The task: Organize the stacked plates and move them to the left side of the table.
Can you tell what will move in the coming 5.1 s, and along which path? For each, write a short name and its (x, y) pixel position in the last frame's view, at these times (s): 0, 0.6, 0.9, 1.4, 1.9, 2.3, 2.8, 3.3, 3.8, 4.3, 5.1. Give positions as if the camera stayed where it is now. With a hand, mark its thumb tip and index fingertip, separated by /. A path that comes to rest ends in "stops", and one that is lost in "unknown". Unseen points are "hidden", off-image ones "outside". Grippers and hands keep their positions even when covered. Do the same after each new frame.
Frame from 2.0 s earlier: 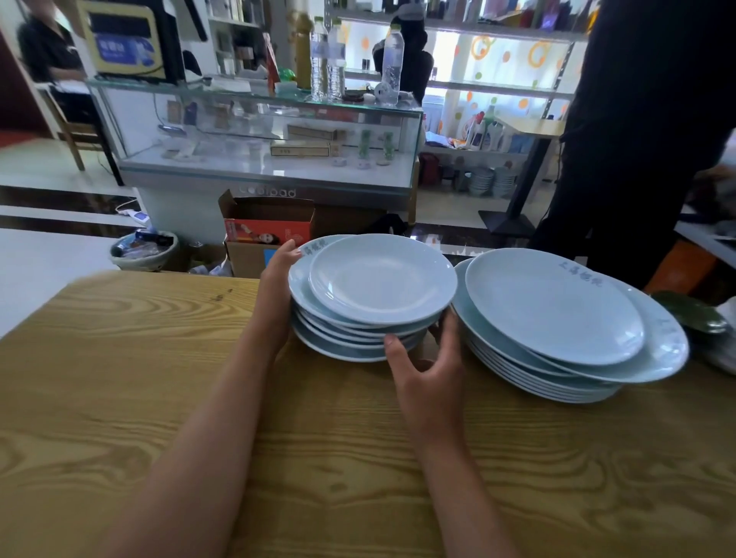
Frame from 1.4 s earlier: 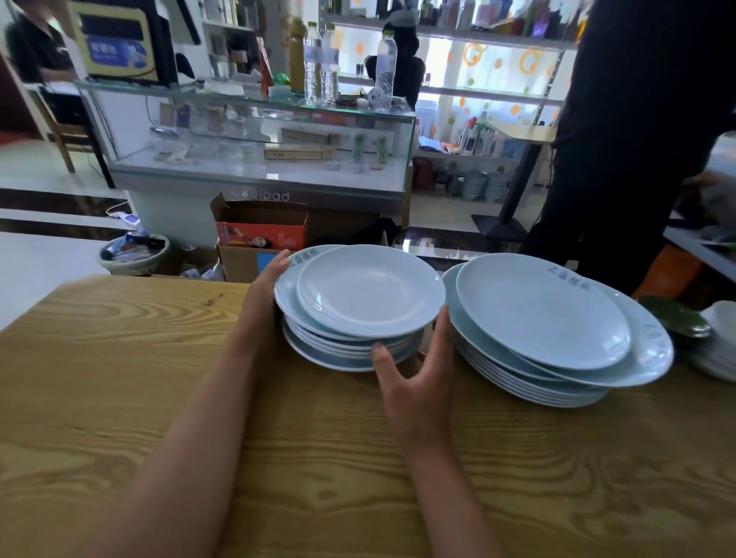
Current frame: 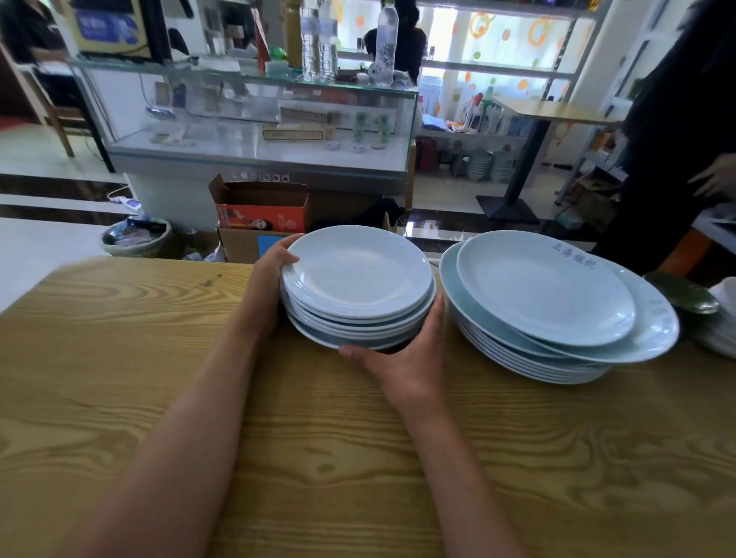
stack of plain pale blue plates: (358, 284) (354, 288) (354, 287) (343, 276) (333, 275) stops
stack of pale blue plates with lettering: (552, 304) (552, 304) (552, 304) (552, 304) (552, 304) (552, 304) (554, 309) (553, 310) (542, 313) (541, 314) (481, 286)
left hand: (299, 261)/(313, 240) (300, 258)/(302, 235) (297, 255)/(314, 241) (286, 248)/(292, 233) (271, 221)/(284, 230) (501, 301)/(498, 267) (488, 285)/(463, 251) (487, 296)/(469, 264) (497, 300)/(461, 258) (545, 324)/(533, 317) (502, 325)/(479, 315)
right hand: (338, 353)/(434, 282) (339, 337)/(428, 286) (388, 304)/(421, 281) (378, 285)/(406, 266) (375, 347)/(400, 315) (587, 450)/(580, 410) (658, 325)/(681, 316) (630, 326)/(669, 300) (623, 312)/(628, 307) (598, 333)/(615, 302) (538, 297)/(553, 270)

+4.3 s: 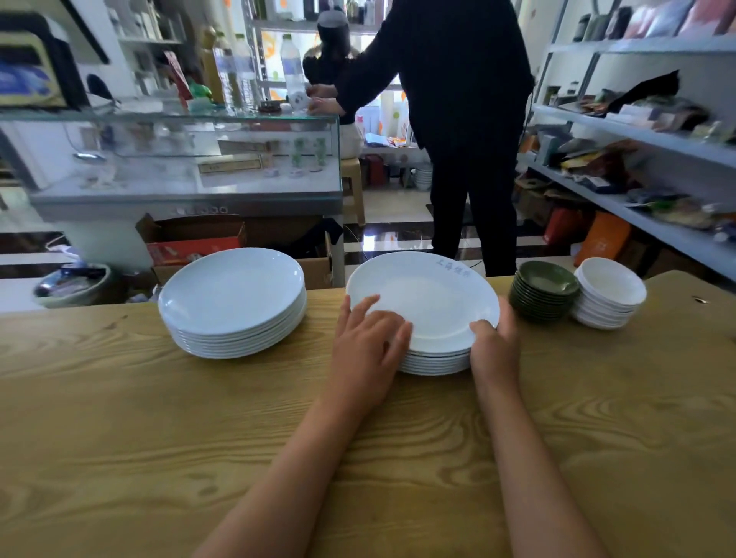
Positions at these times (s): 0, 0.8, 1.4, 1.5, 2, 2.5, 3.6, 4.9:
stack of pale blue plates with lettering: (423, 312) (373, 293) stops
stack of small green dishes: (543, 291) (543, 291) (543, 291) (543, 291) (543, 291) (540, 292) (473, 277) (460, 268)
stack of small white bowls: (608, 293) (608, 293) (608, 293) (608, 293) (608, 293) (608, 293) (608, 293) (568, 284)
left hand: (409, 321)/(408, 316) (380, 327)/(362, 320) (458, 362)/(464, 344) (497, 373)/(506, 351) (534, 293)/(532, 266) (537, 291)/(527, 274) (475, 285)/(477, 271) (582, 287)/(569, 280)
right hand: (473, 322)/(488, 292) (423, 297)/(437, 270) (539, 386)/(536, 362) (570, 393)/(568, 366) (583, 329)/(595, 302) (548, 331)/(567, 285) (513, 326)/(513, 274) (607, 282)/(599, 270)

